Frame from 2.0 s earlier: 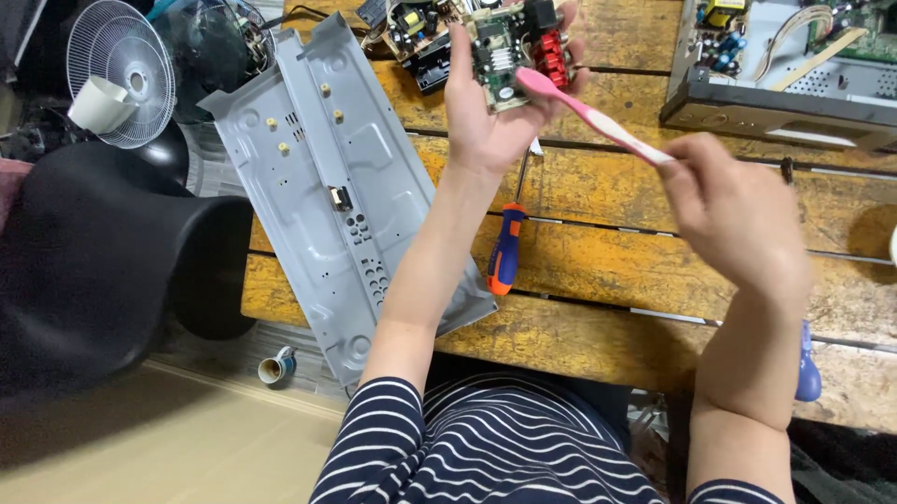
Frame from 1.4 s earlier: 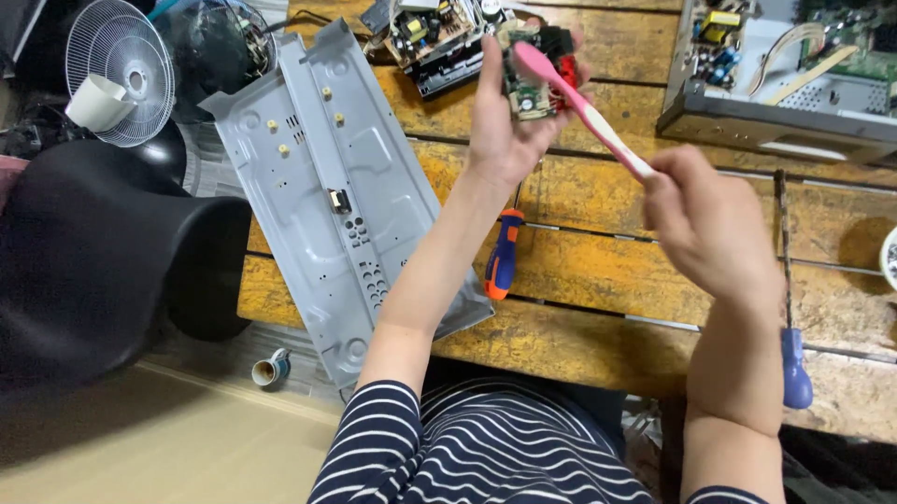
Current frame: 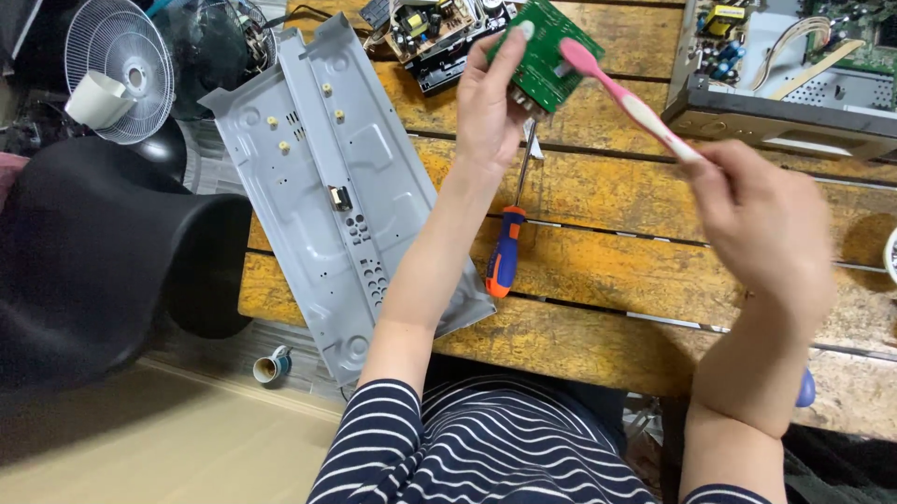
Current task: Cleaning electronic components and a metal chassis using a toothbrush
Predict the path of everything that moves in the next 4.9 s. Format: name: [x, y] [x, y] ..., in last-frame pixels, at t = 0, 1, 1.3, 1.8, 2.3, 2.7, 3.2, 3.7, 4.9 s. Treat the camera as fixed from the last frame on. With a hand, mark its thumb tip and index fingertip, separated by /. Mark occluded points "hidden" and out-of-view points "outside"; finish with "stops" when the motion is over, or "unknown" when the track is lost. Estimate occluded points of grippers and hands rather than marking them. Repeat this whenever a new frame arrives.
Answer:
pink and white toothbrush: [639, 111] [659, 168] [740, 71] [660, 94] [610, 102] [666, 101] [658, 112] [747, 102] [744, 87]
small green circuit board with red jacks: [544, 56] [558, 77] [568, 89] [615, 109] [546, 60] [555, 62] [583, 66] [577, 68] [581, 74]
left hand: [520, 44]/[513, 43] [504, 38]/[530, 47] [518, 43]/[547, 54] [562, 68]/[594, 76] [497, 40]/[531, 49] [501, 38]/[581, 41] [528, 41]/[594, 17] [523, 42]/[586, 17] [532, 48]/[585, 28]
right hand: [694, 160]/[692, 162] [729, 170]/[707, 179] [776, 109]/[745, 123] [627, 140]/[640, 152] [696, 128]/[695, 134] [740, 103]/[735, 113] [758, 88]/[732, 108] [835, 80]/[819, 102] [852, 79]/[824, 96]

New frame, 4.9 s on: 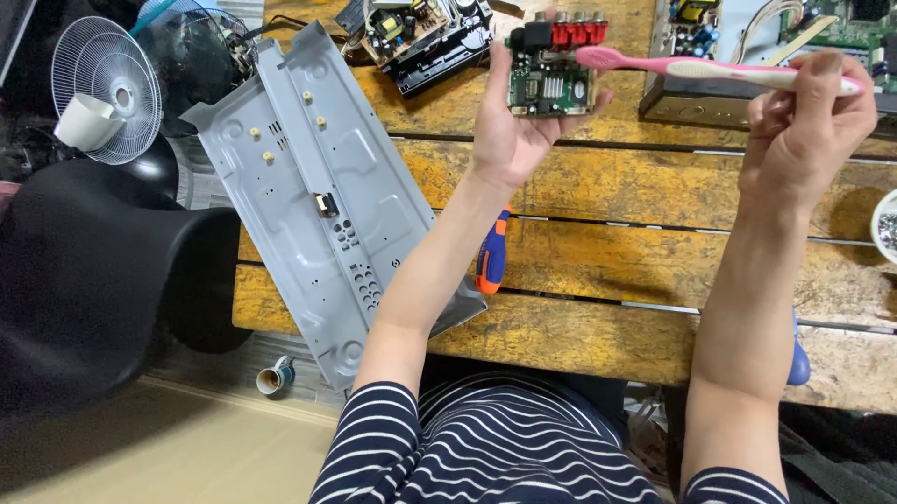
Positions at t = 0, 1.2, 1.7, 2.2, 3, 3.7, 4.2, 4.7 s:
pink and white toothbrush: [718, 71] [759, 71] [720, 99] [689, 96] [724, 62] [782, 117] [760, 113] [809, 114]
small green circuit board with red jacks: [554, 67] [571, 60] [580, 67] [592, 82] [594, 84] [612, 128] [624, 141] [612, 129]
left hand: [503, 45]/[556, 22] [577, 99]/[602, 57] [557, 100]/[565, 98] [589, 139]/[570, 35] [623, 138]/[588, 33] [590, 137]/[600, 94] [604, 130]/[655, 94] [600, 119]/[623, 86]
right hand: [821, 57]/[796, 75] [865, 63]/[839, 78] [843, 58]/[804, 84] [805, 68]/[780, 87] [839, 61]/[802, 75] outside/[877, 102] [893, 64]/[862, 99] outside/[886, 122]

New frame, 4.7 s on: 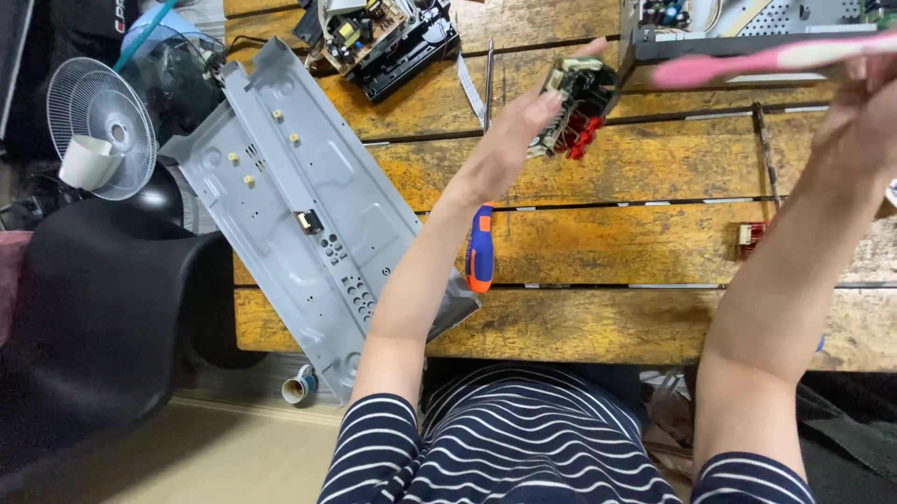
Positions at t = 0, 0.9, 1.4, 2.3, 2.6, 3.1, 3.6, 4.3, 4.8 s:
pink and white toothbrush: [799, 57] [673, 109] [707, 93] [712, 95] [758, 51] [750, 73] [710, 96] [714, 69] [721, 56]
small green circuit board with red jacks: [575, 108] [598, 152] [545, 85] [568, 110] [568, 123] [567, 122] [576, 133] [558, 94] [554, 87]
left hand: [557, 100]/[583, 60] [576, 123]/[588, 105] [561, 87]/[562, 83] [562, 108]/[574, 110] [562, 115]/[571, 116] [556, 122]/[585, 107] [575, 125]/[595, 87] [515, 51]/[551, 15] [524, 56]/[535, 12]
right hand: outside/[885, 56] [787, 17]/[771, 52] outside/[822, 47] [870, 6]/[811, 63] outside/[842, 48] [894, 4]/[826, 56] [874, 8]/[814, 48] outside/[782, 38] outside/[812, 30]

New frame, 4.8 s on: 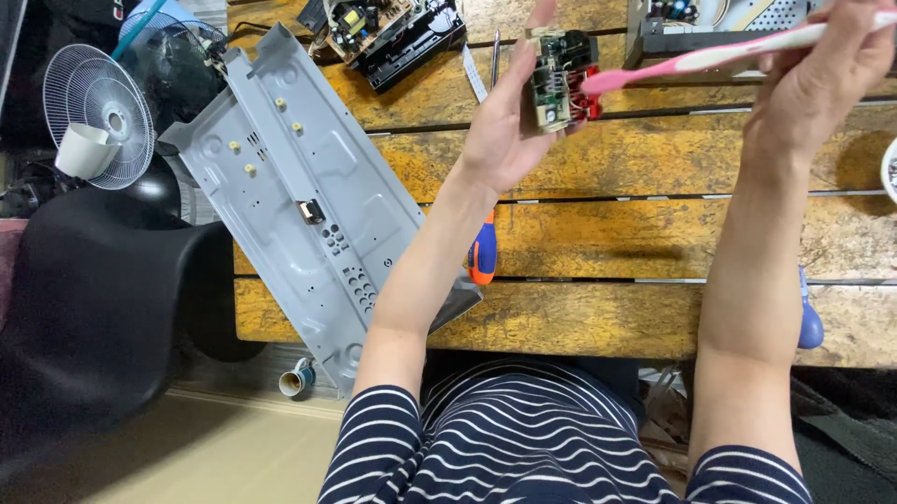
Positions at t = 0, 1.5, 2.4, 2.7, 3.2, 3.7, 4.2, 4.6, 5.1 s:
pink and white toothbrush: [729, 53] [693, 66] [708, 49] [711, 44] [585, 64] [535, 142] [545, 118] [551, 118] [547, 145]
small green circuit board with red jacks: [562, 81] [554, 59] [569, 78] [570, 79] [521, 59] [507, 44] [509, 44] [507, 49] [475, 36]
left hand: [533, 49]/[545, 5] [516, 44]/[533, 4] [538, 51]/[555, 2] [541, 52]/[559, 2] [465, 28]/outside [441, 29]/[460, 13] [454, 34]/outside [460, 33]/outside [415, 36]/[436, 11]
right hand: outside/[820, 28] [797, 2]/[762, 33] outside/[783, 29] outside/[790, 30] [641, 92]/[655, 86] [550, 190]/[565, 217] [551, 179]/[554, 207] [557, 181]/[554, 207] [566, 193]/[564, 218]

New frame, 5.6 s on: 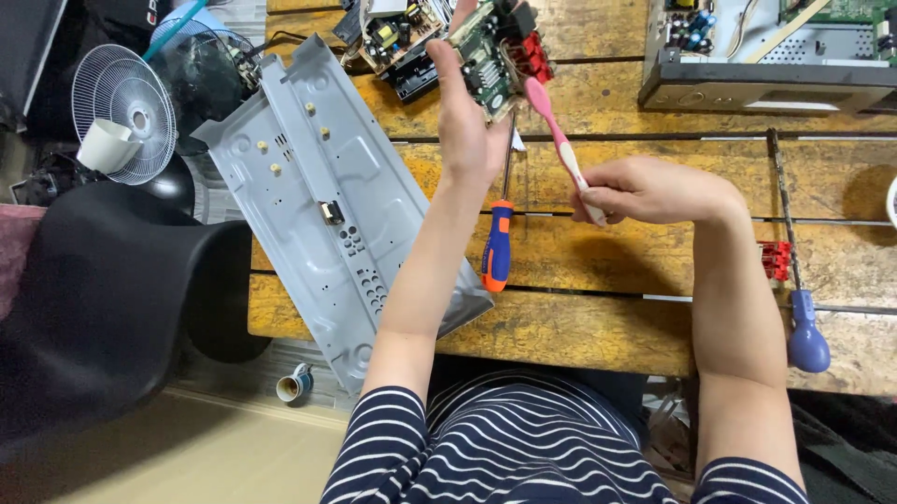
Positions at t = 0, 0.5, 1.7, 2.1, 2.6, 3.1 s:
pink and white toothbrush: [565, 151] [571, 141] [691, 105] [699, 98] [717, 89] [709, 94]
small green circuit board with red jacks: [499, 56] [531, 67] [581, 141] stops
left hand: [440, 48]/[478, 4] [505, 50]/[525, 46] [584, 122]/[614, 89] [573, 124]/[618, 92] [568, 146]/[611, 111] [578, 156]/[595, 93]
right hand: [577, 194]/[584, 220] [580, 188]/[593, 216] [789, 42]/[741, 62] [800, 34]/[754, 63] stops

